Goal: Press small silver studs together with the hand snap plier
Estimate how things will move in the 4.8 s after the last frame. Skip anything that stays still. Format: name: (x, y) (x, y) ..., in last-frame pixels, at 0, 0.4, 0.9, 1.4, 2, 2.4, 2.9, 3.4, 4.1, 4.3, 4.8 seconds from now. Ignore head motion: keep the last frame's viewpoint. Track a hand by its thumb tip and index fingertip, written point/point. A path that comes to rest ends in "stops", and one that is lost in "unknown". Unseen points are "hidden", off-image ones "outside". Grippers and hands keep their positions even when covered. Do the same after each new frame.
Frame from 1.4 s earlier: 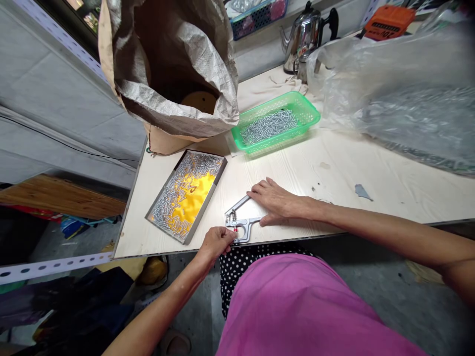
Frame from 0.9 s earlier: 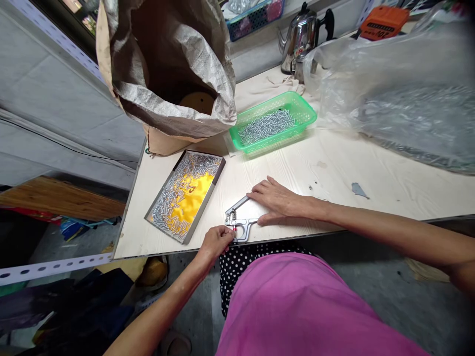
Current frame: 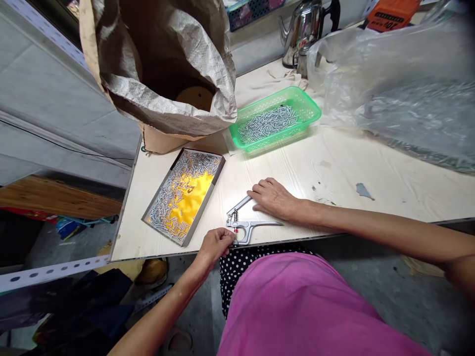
silver hand snap plier: (246, 222) (246, 224) (246, 224) (247, 224) (247, 225) (247, 225) (249, 228) (253, 217) (248, 212) (233, 216) (235, 198)
left hand: (239, 234)/(234, 239) (238, 234)/(234, 240) (238, 234)/(234, 240) (239, 234)/(234, 240) (240, 235)/(235, 239) (241, 234)/(235, 239) (253, 237)/(250, 210) (262, 224)/(256, 208) (251, 213)/(246, 200) (267, 233)/(262, 211) (283, 247)/(272, 226)
right hand: (254, 207)/(252, 198) (261, 228)/(246, 200) (264, 226)/(247, 202) (264, 226)/(257, 211) (265, 200)/(261, 203) (267, 231)/(256, 211) (265, 227)/(252, 212) (268, 222)/(260, 203) (258, 213)/(254, 196) (255, 195)/(257, 190) (222, 231)/(225, 230)

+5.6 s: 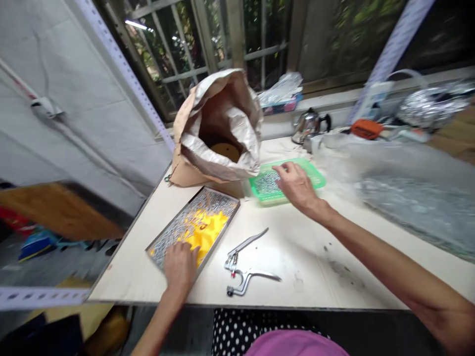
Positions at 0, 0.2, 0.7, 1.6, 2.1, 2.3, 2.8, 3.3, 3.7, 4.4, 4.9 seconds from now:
silver hand snap plier: (244, 272) (244, 272) (249, 269) (246, 270) (247, 273) (249, 275) (249, 275) (251, 274) (264, 268) (266, 267) (241, 276)
small silver stud: hidden hidden hidden (236, 277) (238, 285) (239, 288) (240, 288) hidden hidden hidden hidden
left hand: (197, 247)/(193, 251) (191, 245)/(188, 251) (201, 253)/(204, 259) (242, 276)/(233, 282) (245, 284)/(232, 295) (248, 289)/(233, 298) (251, 287)/(233, 296) (254, 282)/(250, 260) (270, 276)/(266, 246) (275, 270)/(266, 269) (298, 340)/(285, 291)
right hand: (279, 180)/(272, 174) (259, 234)/(255, 231) (266, 290)/(261, 268) (261, 287)/(257, 254) (260, 290)/(256, 254) (262, 292)/(256, 255) (262, 278)/(252, 249) (259, 278)/(252, 254) (277, 278)/(269, 248) (270, 269)/(275, 268) (249, 273)/(242, 270)

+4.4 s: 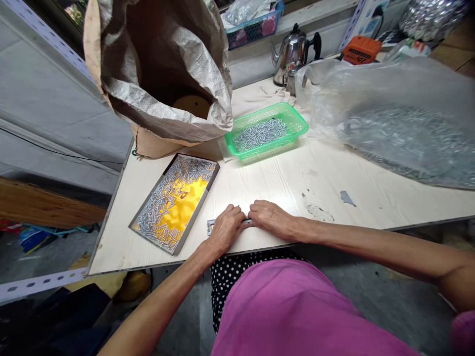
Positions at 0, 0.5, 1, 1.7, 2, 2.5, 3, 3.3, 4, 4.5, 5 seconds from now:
silver hand snap plier: (246, 222) (223, 234) (223, 217) (227, 235) (229, 234) (233, 231) (229, 232) (229, 232) (229, 231) (235, 225) (234, 226)
small silver stud: hidden hidden hidden hidden hidden hidden hidden (183, 204) (215, 244) (226, 240) (227, 244)
left hand: (252, 223)/(244, 223) (272, 270)/(262, 238) (271, 271)/(260, 244) (271, 275)/(261, 237) (272, 274)/(261, 237) (220, 232)/(221, 218) (181, 198)/(182, 201) (185, 205)/(187, 207) (217, 241)/(214, 247) (230, 238)/(226, 243) (232, 241)/(228, 246)
right hand: (248, 222)/(253, 221) (227, 231)/(221, 230) (213, 248)/(215, 250) (236, 123)/(235, 120) (238, 195)/(232, 191) (235, 210)/(234, 211) (242, 239)/(234, 237) (244, 234)/(237, 236) (245, 233)/(240, 236) (251, 220)/(249, 222) (250, 229)/(229, 200)

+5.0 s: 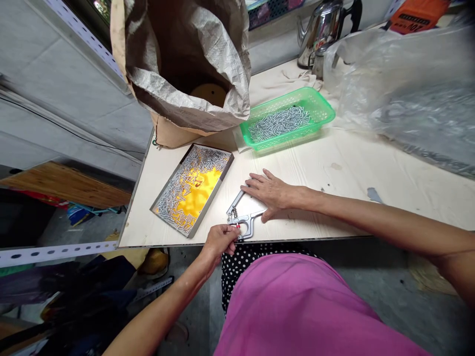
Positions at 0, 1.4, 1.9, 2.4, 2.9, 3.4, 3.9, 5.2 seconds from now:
silver hand snap plier: (246, 217) (253, 212) (261, 207) (242, 207) (245, 221) (251, 230) (249, 223) (248, 220)
left hand: (243, 230)/(239, 235) (259, 215)/(253, 190) (265, 209)/(262, 207) (269, 220)/(268, 201) (295, 245)/(280, 217) (300, 258)/(286, 230) (198, 209)/(202, 210) (242, 228)/(237, 235)
right hand: (261, 220)/(241, 190) (272, 215)/(259, 192) (268, 207)/(271, 202) (270, 202)/(268, 192) (243, 208)/(243, 207) (223, 225)/(226, 225) (264, 136)/(265, 128) (263, 220)/(263, 221)

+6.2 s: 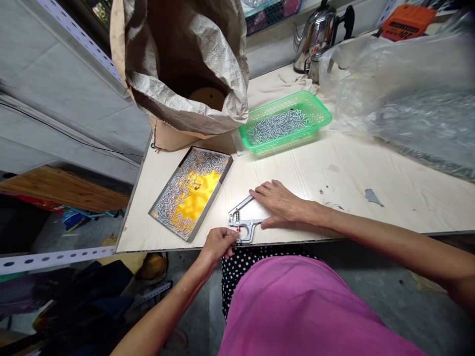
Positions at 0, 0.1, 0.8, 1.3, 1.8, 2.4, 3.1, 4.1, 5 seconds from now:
silver hand snap plier: (248, 222) (248, 222) (248, 221) (260, 216) (263, 216) (242, 221) (245, 208) (246, 224) (248, 223)
left hand: (244, 232)/(238, 239) (244, 232)/(238, 240) (249, 226)/(245, 216) (263, 225)/(264, 200) (266, 219)/(262, 219) (278, 239)/(277, 220) (290, 254)/(281, 228) (189, 183)/(192, 190) (237, 233)/(232, 237)
right hand: (260, 226)/(250, 195) (261, 226)/(252, 196) (259, 224)/(258, 207) (274, 225)/(266, 204) (269, 214)/(271, 217) (270, 206)/(268, 202) (230, 239)/(235, 239) (259, 228)/(260, 228) (266, 230)/(264, 232)

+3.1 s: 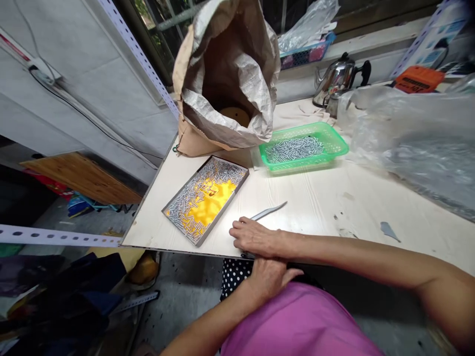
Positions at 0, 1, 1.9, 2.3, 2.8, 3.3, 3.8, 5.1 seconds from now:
silver hand snap plier: (256, 220) (259, 235) (259, 236) (259, 236) (259, 236) (259, 236) (260, 236) (278, 233)
left hand: (300, 274)/(291, 246) (206, 187)/(206, 194) (249, 242)/(242, 246) (251, 246)/(243, 249) (253, 247)/(246, 250) (254, 246)/(246, 250) (254, 245)/(246, 249) (283, 238)/(279, 230)
right hand: (239, 248)/(245, 249) (273, 240)/(273, 241) (278, 244)/(275, 247) (279, 243)/(276, 246) (275, 248)/(270, 215) (275, 243)/(267, 212) (276, 244)/(270, 218) (285, 235)/(285, 232)

